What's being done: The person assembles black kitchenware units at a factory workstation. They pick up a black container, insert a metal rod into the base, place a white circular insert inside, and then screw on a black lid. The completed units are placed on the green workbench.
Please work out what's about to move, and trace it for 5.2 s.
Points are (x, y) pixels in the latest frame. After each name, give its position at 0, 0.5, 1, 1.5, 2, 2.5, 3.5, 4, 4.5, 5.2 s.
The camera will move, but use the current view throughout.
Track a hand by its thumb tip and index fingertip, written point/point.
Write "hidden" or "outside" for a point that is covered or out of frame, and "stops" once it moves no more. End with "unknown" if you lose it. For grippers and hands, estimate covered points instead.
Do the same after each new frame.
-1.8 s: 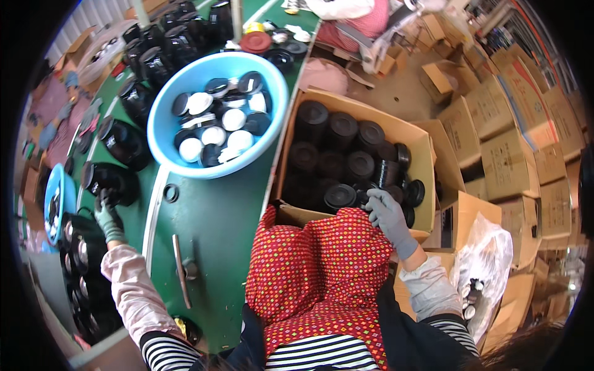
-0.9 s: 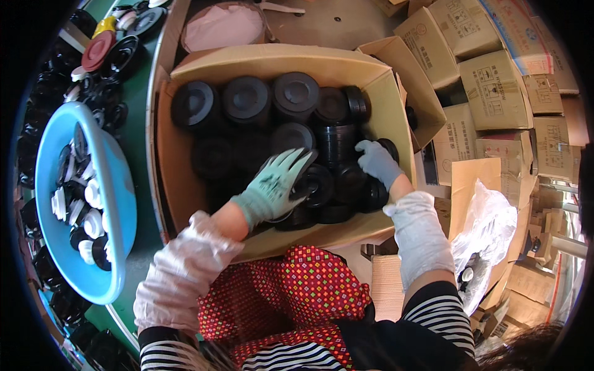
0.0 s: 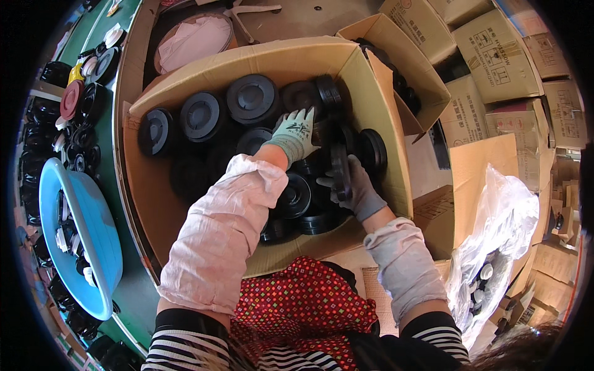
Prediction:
stack of black round bases: (325, 136) (324, 125) (189, 293) (168, 321) (153, 330) (146, 321) (142, 332) stops
short stack of black round bases: (341, 172) (354, 174) outside (161, 354) (140, 352) (141, 324) hidden hidden hidden hidden
tall stack of black round bases: (256, 146) (256, 146) (256, 146) (256, 146) (256, 146) (256, 146) (280, 147) (279, 149) (279, 151) (159, 313)
left hand: (317, 145)/(310, 108) (327, 134)/(317, 118) (180, 286)/(181, 259) (154, 297)/(151, 285) (147, 349)/(135, 328) (133, 326)/(124, 315) (287, 184)/(267, 150) (289, 189)/(268, 153) (287, 199)/(264, 155) (207, 338)/(153, 327)
right hand: (351, 153)/(327, 162) (368, 150)/(345, 147) (245, 265)/(230, 267) (132, 330)/(137, 317) (113, 320)/(120, 311) (133, 320)/(122, 302) (294, 121)/(293, 121) (286, 128)/(282, 133) (292, 119)/(283, 126) (159, 240)/(151, 259)

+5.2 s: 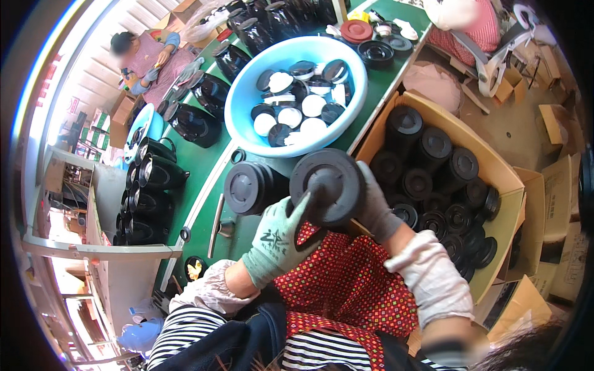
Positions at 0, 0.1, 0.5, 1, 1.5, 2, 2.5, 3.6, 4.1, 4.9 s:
tall stack of black round bases: (328, 187) (309, 185) (304, 188) (290, 179) (268, 193) stops
black thermos jug: (163, 173) (163, 173) (163, 173) (163, 173) (170, 167) (161, 191) (253, 312) (246, 265) (243, 298) (273, 311)
black round base: hidden hidden hidden hidden (260, 187) (260, 187) (260, 187) (278, 176) (254, 316) (312, 361)
left hand: (319, 236)/(311, 188) (304, 228)/(296, 185) (294, 231)/(281, 181) (274, 216)/(266, 171) (177, 174)/(164, 163) (172, 221)/(165, 204) (187, 300)/(161, 280) (243, 275)/(253, 248) (268, 292)/(280, 264) (276, 315)/(302, 286)
right hand: (359, 164)/(338, 165) (345, 163)/(323, 165) (357, 171)/(328, 172) (342, 168)/(330, 168) (404, 219)/(383, 222) (274, 243)/(272, 221) (286, 329)/(279, 294) (256, 195)/(272, 153) (242, 349)/(259, 281) outside/(337, 332)

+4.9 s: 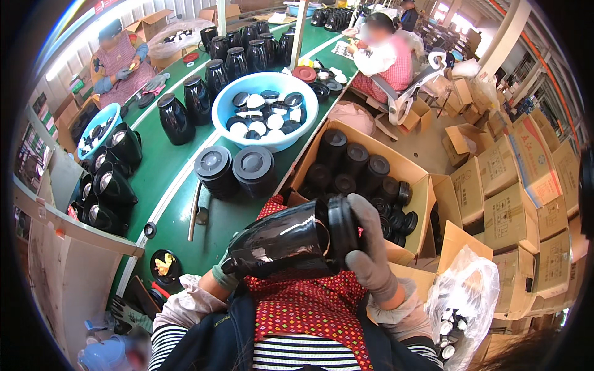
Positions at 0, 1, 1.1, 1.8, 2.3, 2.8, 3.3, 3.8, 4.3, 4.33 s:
black thermos jug: (281, 243) (293, 248) (296, 246) (297, 233) (278, 259) (292, 246) (262, 234) (284, 237) (279, 221) (286, 222)
black round base: (343, 232) (344, 249) (349, 246) (349, 232) (321, 262) (350, 248) hidden hidden hidden hidden
left hand: (285, 244)/(299, 218) (275, 262)/(265, 210) (279, 256)/(263, 204) (261, 224)/(258, 190) (278, 257)/(284, 235) (280, 247)/(289, 223) (258, 227)/(259, 192) (266, 266)/(286, 240) (285, 260)/(279, 226) (289, 263)/(279, 228)
right hand: (351, 258)/(350, 201) (346, 273)/(343, 211) (349, 254)/(337, 209) (354, 237)/(344, 197) (314, 305)/(304, 249) (331, 267)/(332, 229) (282, 259)/(280, 214) (294, 265)/(288, 242) (327, 230)/(334, 197) (336, 224)/(332, 204)

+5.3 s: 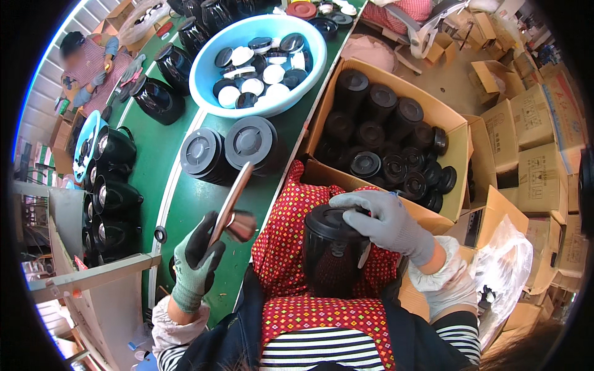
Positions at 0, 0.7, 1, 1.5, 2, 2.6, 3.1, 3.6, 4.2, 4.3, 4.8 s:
black thermos jug: (334, 250) (352, 234) (352, 234) (352, 234) (352, 234) (352, 234) (352, 234) (352, 234) (352, 234) (352, 234) (345, 226)
black round base: (336, 221) (346, 214) (350, 210) (357, 205) (357, 205) (357, 205) (357, 205) (357, 205) (357, 205) (357, 205) (370, 188)
metal T-handle wrench: (233, 211) (360, 197) (367, 200) (355, 188) (366, 188) (356, 194) (358, 192) (361, 186) (321, 151) (304, 153) (210, 227)
left hand: (221, 246)/(210, 216) (353, 205)/(380, 155) (365, 202)/(376, 151) (339, 170)/(347, 163) (350, 216)/(362, 192) (412, 245)/(417, 225) (347, 187)/(355, 184) (342, 211)/(349, 179) (301, 178)/(303, 156) (281, 177)/(282, 154) (213, 240)/(202, 233)
right hand: (348, 216)/(335, 199) (353, 183)/(350, 182) (360, 189)/(355, 185) (371, 211)/(365, 191) (344, 140)/(327, 152) (330, 186)/(332, 187) (358, 218)/(365, 197) (357, 212)/(368, 195) (369, 209)/(383, 159) (371, 220)/(384, 168) (385, 190)/(373, 176)

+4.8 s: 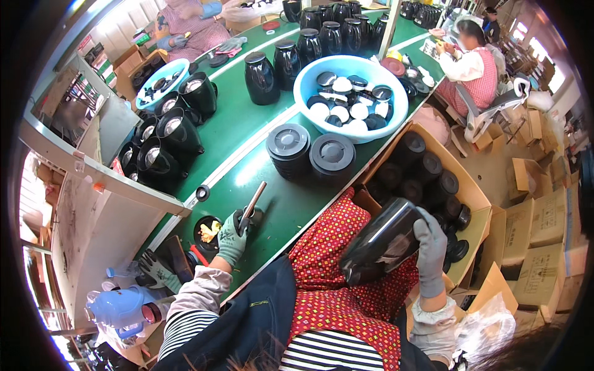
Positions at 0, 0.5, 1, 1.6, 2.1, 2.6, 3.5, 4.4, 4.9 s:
black thermos jug: (382, 243) (295, 217) (285, 204) (283, 199) (291, 214) (297, 217) (301, 216) (299, 220) (288, 219)
black and white screw lid: hidden hidden (351, 121) (348, 112) (323, 196) (333, 207) (337, 215) (327, 222) (299, 198)
left hand: (247, 221)/(240, 211) (271, 237)/(269, 223) (271, 221)/(263, 216) (286, 227)/(265, 189) (310, 236)/(300, 195) (318, 240)/(312, 199) (324, 240)/(321, 206) (316, 239)/(307, 225) (288, 228)/(283, 211)
right hand: (421, 224)/(414, 213) (337, 199)/(327, 203) (350, 128)/(352, 118) (349, 112)/(357, 106) (324, 215)/(343, 201) (337, 228)/(350, 192) (347, 228)/(354, 194) (316, 222)/(328, 189) (311, 206)/(323, 177)

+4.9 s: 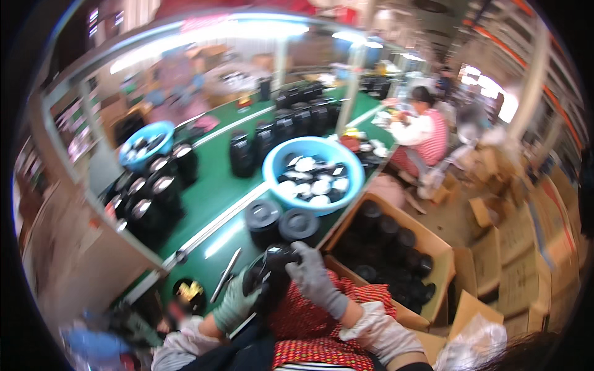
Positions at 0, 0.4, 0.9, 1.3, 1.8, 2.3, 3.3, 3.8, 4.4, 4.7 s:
black thermos jug: (269, 276) (213, 192) (217, 173) (221, 170) stops
black and white screw lid: (280, 256) (208, 166) (212, 153) (215, 149) stops
black thermos jug: (167, 192) (167, 192) (167, 192) (164, 192) (206, 210) (306, 287) (254, 284) (277, 285) (317, 286) (337, 290)
black round base: hidden (302, 225) (302, 225) (302, 225) (302, 225) (302, 225) (300, 224) (315, 276) (364, 282) (375, 283)
left hand: (266, 288)/(261, 274) (210, 202)/(206, 196) (224, 174)/(213, 173) (176, 195)/(160, 186) (203, 240)/(201, 225) (265, 293)/(263, 252) (259, 289)/(269, 272) (293, 296)/(303, 280) (283, 274)/(274, 241) (290, 278)/(280, 250)
right hand: (286, 268)/(295, 244) (287, 282)/(289, 267) (292, 282)/(291, 272) (290, 281)/(288, 272) (280, 262)/(274, 246) (342, 285)/(331, 268) (287, 240)/(302, 212) (315, 297)/(319, 255) (371, 289)/(357, 259) (380, 268)/(359, 253)

